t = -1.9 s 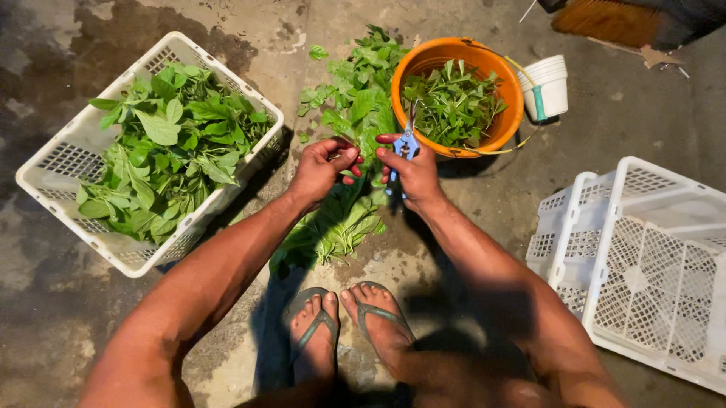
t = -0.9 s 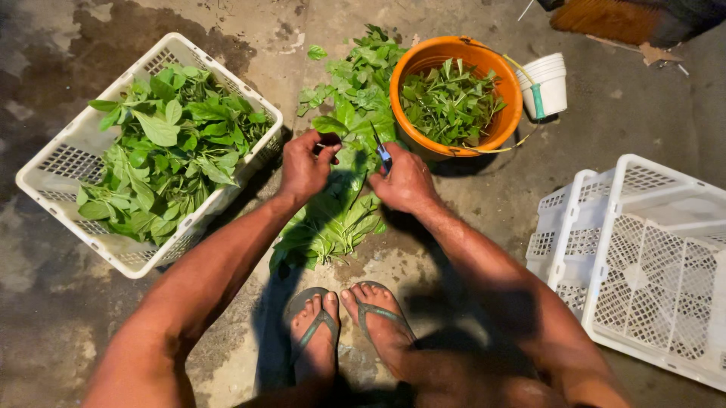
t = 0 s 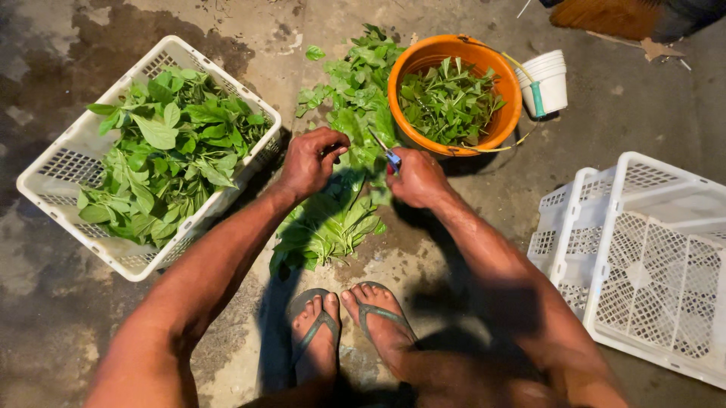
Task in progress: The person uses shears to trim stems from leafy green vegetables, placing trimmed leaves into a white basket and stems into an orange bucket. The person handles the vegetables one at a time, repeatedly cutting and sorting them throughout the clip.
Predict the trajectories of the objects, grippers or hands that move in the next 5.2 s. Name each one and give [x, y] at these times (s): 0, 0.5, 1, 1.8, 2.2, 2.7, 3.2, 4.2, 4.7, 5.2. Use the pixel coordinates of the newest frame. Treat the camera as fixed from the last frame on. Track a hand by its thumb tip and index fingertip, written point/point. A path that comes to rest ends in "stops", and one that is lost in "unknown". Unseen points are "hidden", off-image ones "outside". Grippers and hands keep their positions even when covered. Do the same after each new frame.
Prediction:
blue-handled shears: [391, 156] [392, 154] [392, 155] [398, 152] [473, 118] [434, 152] [424, 167] [393, 180] [374, 179] [384, 170]
leafy green sprig: [355, 138] [359, 143] [358, 146] [366, 159] hidden hidden hidden hidden hidden hidden
leafy green sprig: hidden hidden hidden hidden hidden [335, 216] [339, 209] [345, 131] [357, 144] [368, 146]
left hand: [342, 151]/[345, 144] [330, 156]/[344, 149] [341, 153]/[344, 149] [355, 165]/[355, 160] [353, 232]/[339, 225] [354, 249]/[334, 243] [323, 229]/[315, 232] [330, 147]/[326, 144] [334, 154]/[334, 145] [341, 155]/[347, 147]
right hand: [387, 179]/[393, 169] [404, 177]/[396, 154] [402, 175]/[394, 152] [376, 161]/[384, 162] [448, 108]/[450, 112] [409, 150]/[419, 146] [401, 171]/[408, 164] [383, 195]/[387, 180] [365, 195]/[367, 191] [372, 182]/[376, 177]

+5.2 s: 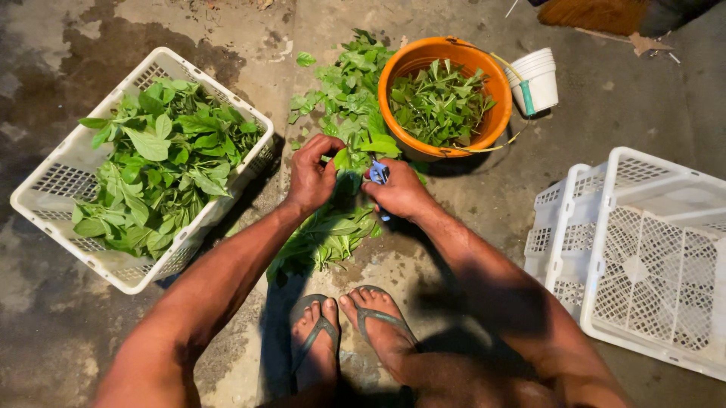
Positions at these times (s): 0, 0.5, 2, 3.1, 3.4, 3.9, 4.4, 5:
blue-handled shears: [378, 172] [389, 162] [382, 166] [438, 149] [411, 164] [373, 192] [368, 179] [384, 164]
leafy green sprig: [361, 148] [362, 134] [360, 163] hidden hidden hidden hidden hidden
leafy green sprig: hidden hidden hidden [321, 211] [326, 193] [335, 126] [367, 144] [354, 138]
left hand: [334, 159]/[339, 151] [352, 150]/[347, 146] [347, 175]/[349, 169] [298, 232]/[292, 225] [302, 210]/[298, 209] [316, 165]/[314, 160] [330, 161]/[327, 156] [327, 156]/[327, 151]
right hand: [367, 184]/[370, 179] [380, 183]/[391, 162] [387, 188]/[382, 165] [419, 143]/[418, 144] [389, 168]/[390, 165] [364, 206]/[370, 191] [357, 192]/[361, 166] [386, 187]/[384, 166]

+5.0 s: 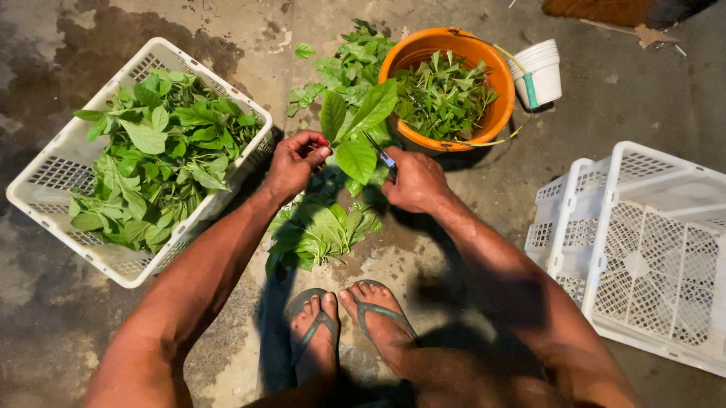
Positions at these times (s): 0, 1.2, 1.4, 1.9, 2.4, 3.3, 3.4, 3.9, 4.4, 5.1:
blue-handled shears: [386, 159] [390, 162] [385, 161] [388, 152] [466, 115] [419, 156] [407, 166] [372, 192] [368, 171] [380, 160]
leafy green sprig: [355, 131] [349, 129] [344, 131] [353, 168] hidden hidden hidden hidden hidden hidden
leafy green sprig: hidden hidden hidden hidden hidden [340, 161] [338, 150] [333, 144] [346, 147] [346, 136]
left hand: [328, 151]/[328, 145] [331, 161]/[336, 158] [332, 163]/[337, 165] [332, 173]/[336, 177] [352, 231]/[348, 220] [325, 187]/[323, 174] [322, 179]/[323, 171] [331, 165]/[329, 157] [336, 162]/[333, 154] [329, 162]/[334, 152]
right hand: [388, 183]/[385, 161] [394, 184]/[392, 168] [383, 185]/[382, 166] [371, 164]/[372, 157] [444, 107]/[442, 110] [397, 159]/[398, 157] [387, 169]/[388, 166] [363, 210]/[368, 193] [365, 188]/[371, 176] [382, 179]/[384, 160]

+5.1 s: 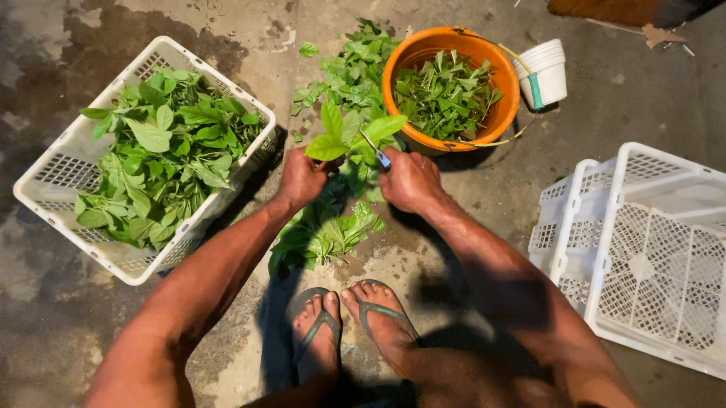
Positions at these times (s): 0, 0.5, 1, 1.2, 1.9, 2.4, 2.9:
blue-handled shears: [382, 159] [381, 162] [384, 161] [392, 157] [481, 103] [413, 167] [405, 172]
leafy green sprig: [348, 135] [357, 146] [360, 151] [358, 169] hidden hidden hidden
left hand: [331, 161]/[337, 151] [345, 171]/[348, 165] [340, 174]/[344, 167] [339, 175]/[342, 169] [344, 251]/[357, 244] [344, 234]/[342, 230] [308, 218]/[304, 214]
right hand: [384, 178]/[386, 159] [390, 182]/[385, 161] [395, 183]/[384, 159] [397, 177]/[392, 163] [461, 96]/[468, 89] [396, 170]/[399, 168] [387, 178]/[389, 176]

